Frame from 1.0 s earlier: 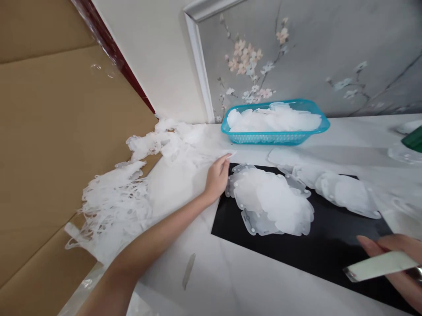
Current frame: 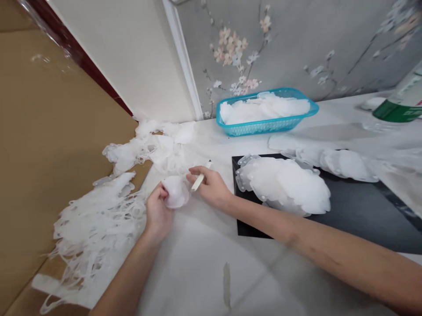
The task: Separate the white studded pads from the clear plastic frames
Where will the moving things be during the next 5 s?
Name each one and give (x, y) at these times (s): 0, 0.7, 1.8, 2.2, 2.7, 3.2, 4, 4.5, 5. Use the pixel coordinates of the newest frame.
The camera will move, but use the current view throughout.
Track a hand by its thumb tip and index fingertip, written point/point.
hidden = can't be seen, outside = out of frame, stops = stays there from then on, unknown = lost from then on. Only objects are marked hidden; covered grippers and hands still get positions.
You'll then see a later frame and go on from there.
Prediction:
pale craft knife: (198, 182) (196, 184) (198, 181) (200, 177) (200, 179) (201, 178) (203, 174) (217, 174) (222, 171)
clear plastic frame sheet: (175, 180) (170, 185) (170, 186) (170, 179) (177, 182) (177, 181) (183, 185) (182, 184) (180, 186)
stack of white studded pads: (176, 191) (170, 196) (171, 195) (164, 183) (178, 188) (178, 186) (189, 190) (181, 192) (182, 195)
left hand: (168, 193)/(165, 193) (163, 175)/(174, 183) (182, 184)/(175, 187) (173, 177)/(173, 179) (180, 178)/(184, 180) (178, 176)/(182, 178) (194, 186)/(191, 183) (184, 184)/(181, 178) (190, 189)/(188, 185)
right hand: (188, 179)/(188, 173) (188, 191)/(179, 183) (197, 190)/(190, 187) (199, 184)/(193, 182) (190, 182)/(189, 187) (192, 177)/(193, 184) (195, 180)/(195, 172) (204, 162)/(204, 156) (204, 165)/(201, 162)

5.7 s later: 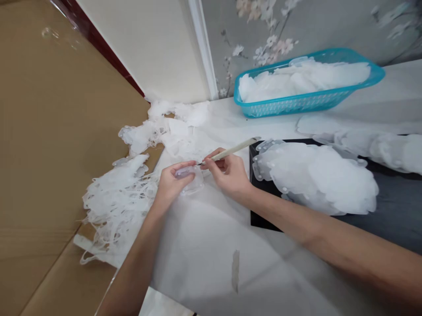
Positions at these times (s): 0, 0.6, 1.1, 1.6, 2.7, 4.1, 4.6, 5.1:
pale craft knife: (228, 153) (224, 155) (222, 157) (232, 157) (211, 187) (223, 179) (229, 175) (235, 171)
stack of white studded pads: (189, 177) (190, 179) (191, 180) (192, 180) (191, 178) (193, 171) (207, 167) (210, 166)
left hand: (196, 174)/(195, 163) (196, 176)/(197, 164) (196, 177)/(199, 165) (197, 178)/(191, 154) (192, 166)/(187, 157) (181, 165)/(179, 163) (195, 169)/(195, 170) (189, 168)/(189, 179)
right hand: (204, 159)/(207, 164) (202, 164)/(203, 167) (201, 166)/(201, 170) (216, 156)/(210, 155) (203, 178)/(206, 181) (194, 167)/(209, 173) (204, 159)/(211, 164) (206, 155)/(214, 169)

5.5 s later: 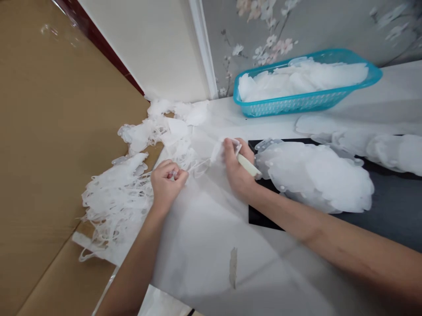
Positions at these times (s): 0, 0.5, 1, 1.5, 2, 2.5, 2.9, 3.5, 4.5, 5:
pale craft knife: (246, 164) (236, 170) (239, 174) (233, 166) (199, 195) (198, 193) (221, 177) (227, 147) (278, 127) (206, 202)
clear plastic frame sheet: (189, 163) (166, 162) (178, 160) (179, 166) (180, 178) (180, 171) (161, 168) (170, 166) (180, 167) (174, 170)
stack of white studded pads: (222, 152) (207, 157) (205, 156) (187, 168) (183, 185) (188, 178) (199, 155) (192, 157) (296, 167) (296, 167)
left hand: (179, 173)/(174, 181) (145, 161)/(139, 177) (185, 167)/(183, 152) (173, 164)/(171, 178) (178, 166)/(170, 184) (180, 161)/(165, 176) (159, 161)/(148, 166) (174, 165)/(182, 168) (184, 165)/(181, 161) (189, 177)/(182, 185)
right hand: (227, 140)/(230, 155) (219, 145)/(221, 156) (216, 147)/(216, 153) (217, 148)/(214, 155) (186, 181)/(187, 174) (196, 174)/(195, 176) (217, 155)/(217, 155) (203, 141)/(205, 150) (285, 153)/(293, 139) (209, 201)/(205, 202)

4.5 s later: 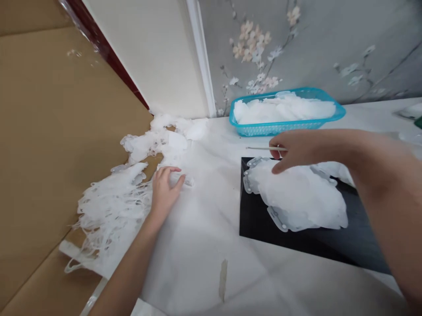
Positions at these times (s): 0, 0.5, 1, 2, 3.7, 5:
pale craft knife: (267, 148) (202, 213) (194, 232) (230, 147) (324, 89) (379, 158)
clear plastic frame sheet: (179, 178) (174, 181) (161, 199) (168, 205) hidden hidden
plastic frame sheet with white studded pads: hidden hidden hidden (194, 178) (210, 181) (305, 230)
left hand: (183, 176)/(181, 173) (187, 188)/(180, 196) (160, 196)/(153, 207) (189, 170)/(176, 162) (213, 173)/(215, 169) (293, 194)/(295, 188)
right hand: (274, 171)/(280, 159) (205, 212)/(201, 213) (190, 231)/(192, 230) (231, 149)/(246, 160) (298, 75)/(273, 116) (338, 171)/(362, 152)

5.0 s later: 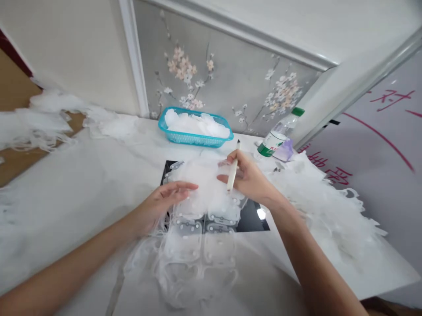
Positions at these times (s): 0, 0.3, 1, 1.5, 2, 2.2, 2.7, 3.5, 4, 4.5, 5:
pale craft knife: (233, 169) (271, 174) (228, 219) (226, 227) (237, 218) (235, 217) (230, 231) (257, 196) (216, 222) (287, 177) (233, 192)
plastic frame sheet with white studded pads: (201, 224) (196, 230) (189, 237) (188, 238) (190, 236) (188, 237) (188, 239) (189, 237) (187, 242) (192, 246) (189, 241)
left hand: (193, 195)/(197, 191) (187, 199)/(187, 180) (183, 203)/(186, 182) (185, 209)/(193, 189) (185, 206)/(190, 186) (185, 203)/(188, 184) (185, 206)/(190, 187) (185, 205)/(187, 182) (192, 215)/(191, 189) (192, 216)/(194, 197) (187, 205)/(188, 194)
right hand: (218, 176)/(228, 165) (263, 161)/(249, 151) (207, 209)/(198, 207) (204, 216)/(201, 215) (207, 208)/(198, 208) (211, 208)/(200, 209) (206, 219)/(198, 216) (237, 198)/(230, 191) (199, 215)/(193, 209) (272, 160)/(271, 167) (231, 178)/(232, 175)

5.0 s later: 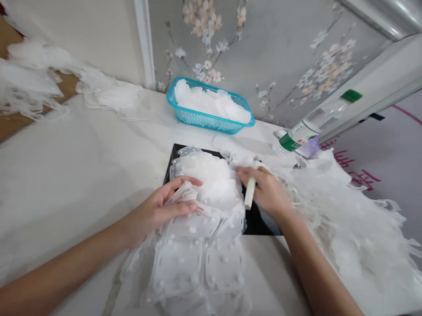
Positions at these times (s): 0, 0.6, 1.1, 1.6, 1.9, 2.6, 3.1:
pale craft knife: (251, 189) (264, 219) (300, 213) (295, 252) (276, 255) (241, 267) (280, 261)
left hand: (200, 203)/(200, 188) (201, 212)/(194, 165) (202, 208)/(206, 189) (202, 212)/(207, 192) (202, 211)/(209, 191) (200, 217)/(212, 196) (199, 208)/(204, 186)
right hand: (251, 172)/(252, 169) (233, 196)/(253, 205) (288, 187)/(275, 160) (231, 223)/(222, 217) (224, 226)/(213, 220) (218, 239)/(206, 231) (241, 234)/(226, 231)

